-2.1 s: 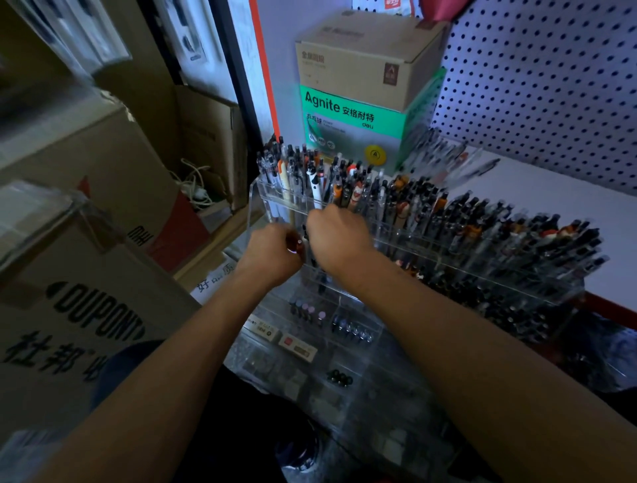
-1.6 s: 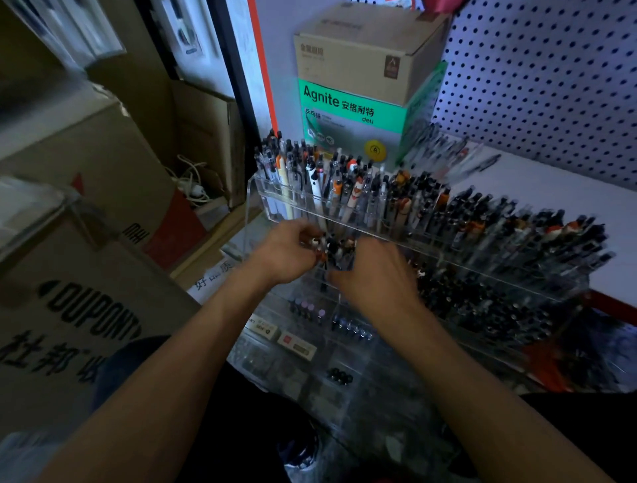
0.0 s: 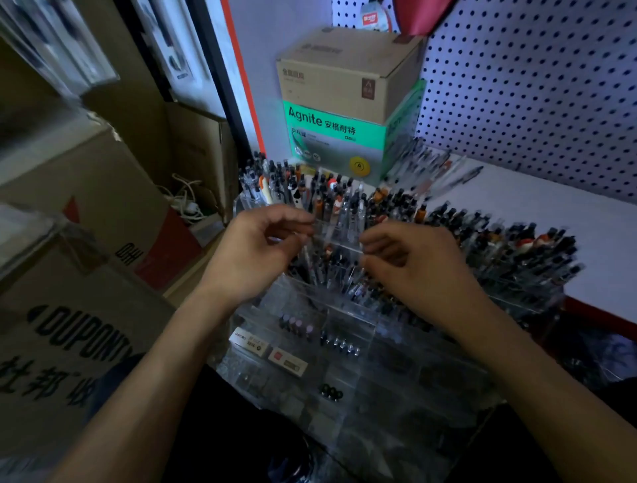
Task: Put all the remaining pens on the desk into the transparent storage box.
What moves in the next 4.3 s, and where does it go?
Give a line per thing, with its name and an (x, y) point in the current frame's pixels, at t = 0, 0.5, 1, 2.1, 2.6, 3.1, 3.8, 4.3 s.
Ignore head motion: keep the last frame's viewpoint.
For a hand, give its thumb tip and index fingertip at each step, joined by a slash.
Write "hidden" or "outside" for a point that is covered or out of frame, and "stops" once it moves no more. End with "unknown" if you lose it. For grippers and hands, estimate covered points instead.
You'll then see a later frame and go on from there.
clear pen with dark clip: (459, 182) (459, 182) (459, 182) (479, 171) (513, 133) (400, 158) (287, 246) (297, 257)
white pen: hidden hidden hidden hidden (529, 136) (426, 182) (329, 255) (318, 256)
left hand: (301, 236)/(311, 219) (430, 152)/(444, 142) (458, 177)/(446, 176) (480, 181)/(461, 175) (523, 142)/(512, 171) (393, 164)/(387, 205) (287, 233)/(283, 243) (302, 262)/(293, 269)
right hand: (360, 260)/(356, 239) (484, 148)/(484, 135) (518, 195)/(523, 188) (533, 193)/(533, 199) (550, 133)/(533, 133) (470, 139)/(454, 146) (336, 234)/(340, 233) (322, 251)/(334, 267)

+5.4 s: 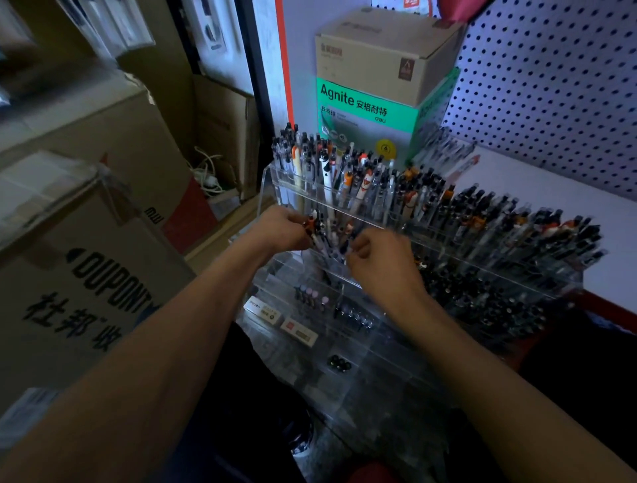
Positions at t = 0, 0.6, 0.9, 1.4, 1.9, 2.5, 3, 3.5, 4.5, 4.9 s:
white pen with orange top: (460, 169) (460, 169) (460, 169) (460, 169) (460, 169) (460, 169) (460, 169) (460, 169) (460, 169) (479, 173)
left hand: (307, 245)/(313, 234) (321, 242)/(326, 228) (316, 236)/(319, 217) (316, 231)/(307, 219) (326, 234)/(319, 220) (320, 243)/(326, 237) (315, 231)/(331, 225) (329, 219)/(338, 209) (468, 168)/(454, 172) (469, 173)/(461, 167)
right hand: (351, 252)/(352, 255) (333, 257)/(342, 251) (346, 242)/(346, 242) (347, 243)/(350, 238) (339, 246)/(344, 236) (347, 239)/(347, 239) (348, 239)/(339, 233) (370, 230)/(363, 222) (549, 172)/(554, 173) (568, 169)/(573, 168)

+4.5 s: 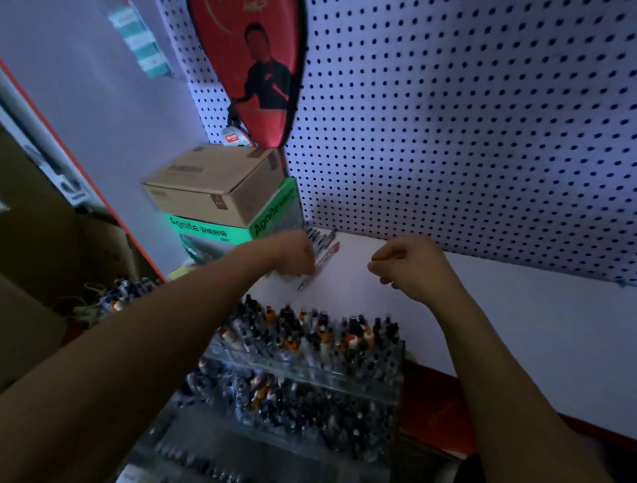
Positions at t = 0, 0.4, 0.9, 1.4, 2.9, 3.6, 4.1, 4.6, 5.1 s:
white pen with orange top: (320, 266) (337, 262) (341, 264) (341, 231) (143, 369) (169, 371) (184, 370) (170, 377) (170, 377)
clear pen with black top: hidden (341, 252) (354, 269) (359, 226) (178, 383) (177, 381) (187, 378) hidden hidden
left hand: (315, 265)/(307, 269) (327, 264)/(320, 259) (330, 267)/(333, 263) (344, 249)/(344, 246) (143, 376)/(141, 375) (165, 373)/(161, 369) (177, 376)/(173, 385) (134, 385)/(143, 367) (154, 376)/(159, 375)
right hand: (368, 264)/(372, 263) (383, 257)/(389, 253) (387, 259)/(390, 261) (376, 214)/(371, 211) (180, 360)/(181, 352) (166, 382)/(184, 382) (183, 384)/(190, 386) (186, 388)/(192, 370) (187, 393)/(192, 368)

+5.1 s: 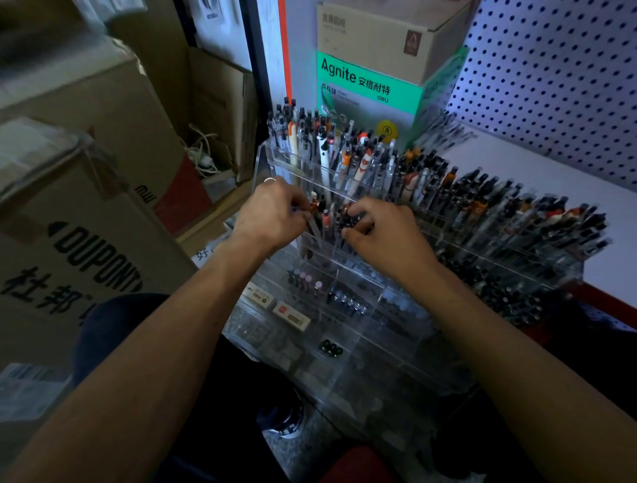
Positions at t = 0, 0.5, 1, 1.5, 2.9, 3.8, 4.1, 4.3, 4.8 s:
clear pen with frosted grip: hidden hidden hidden hidden (506, 96) (315, 134) (266, 168) (268, 176) (285, 199)
clear pen with black clip: hidden hidden hidden hidden (510, 100) (391, 156) (312, 164) (294, 162) hidden
left hand: (305, 208)/(307, 209) (307, 206)/(307, 187) (327, 181)/(334, 172) (447, 114)/(459, 110) (492, 112)/(485, 117) (319, 151)/(315, 152) (273, 177)/(273, 168) (278, 195)/(278, 189) (276, 192)/(287, 180)
right hand: (343, 228)/(345, 210) (347, 230)/(351, 217) (378, 201)/(377, 190) (519, 110)/(517, 102) (533, 153)/(535, 148) (403, 128)/(403, 117) (318, 147)/(322, 148) (297, 154)/(300, 151) (330, 163)/(323, 161)

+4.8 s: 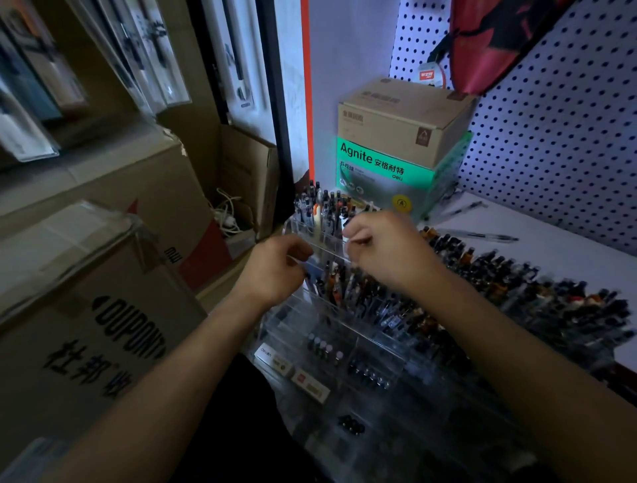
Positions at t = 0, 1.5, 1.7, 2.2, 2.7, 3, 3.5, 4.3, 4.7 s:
clear pen with black tip: (478, 236) (491, 225) (496, 230) (563, 215) (530, 214) (478, 203) (338, 218) hidden hidden
clear pen with white label: (458, 212) hidden (484, 225) (545, 207) (461, 180) (352, 210) (296, 226) hidden hidden
left hand: (301, 265)/(311, 253) (474, 233)/(483, 214) (472, 223)/(475, 223) (557, 219)/(569, 220) (468, 206)/(491, 201) (354, 224)/(362, 214) (300, 244)/(295, 234) (318, 234)/(325, 226) (450, 198)/(459, 194)
right hand: (352, 242)/(346, 239) (570, 245)/(573, 242) (569, 247)/(573, 245) (603, 195)/(601, 183) (562, 191)/(554, 182) (491, 173)/(489, 161) (333, 208)/(334, 203) (374, 234)/(365, 224) (503, 191)/(497, 184)

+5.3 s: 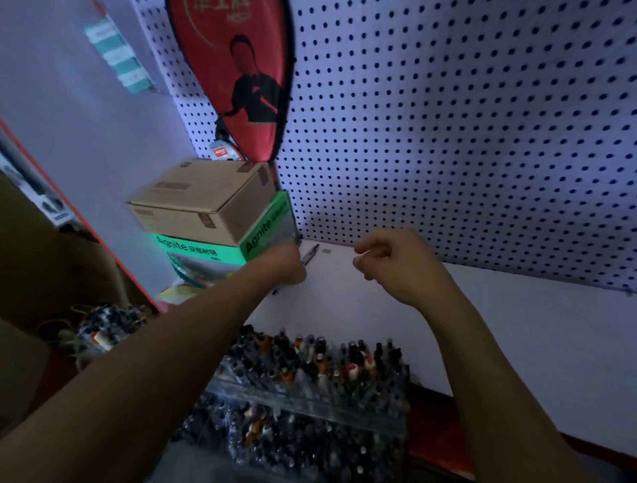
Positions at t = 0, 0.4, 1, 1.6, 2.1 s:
gray pen with frosted grip: (305, 261) (307, 259) (337, 246) (176, 306) (95, 369)
white pen with black ends: hidden hidden (345, 258) (205, 331) (73, 391)
left hand: (297, 269)/(290, 264) (298, 271)/(293, 271) (349, 261)/(333, 273) (153, 324)/(164, 307) (67, 388)/(71, 379)
right hand: (353, 255)/(354, 248) (386, 266)/(387, 257) (370, 223)/(362, 222) (212, 278)/(216, 275) (66, 355)/(83, 352)

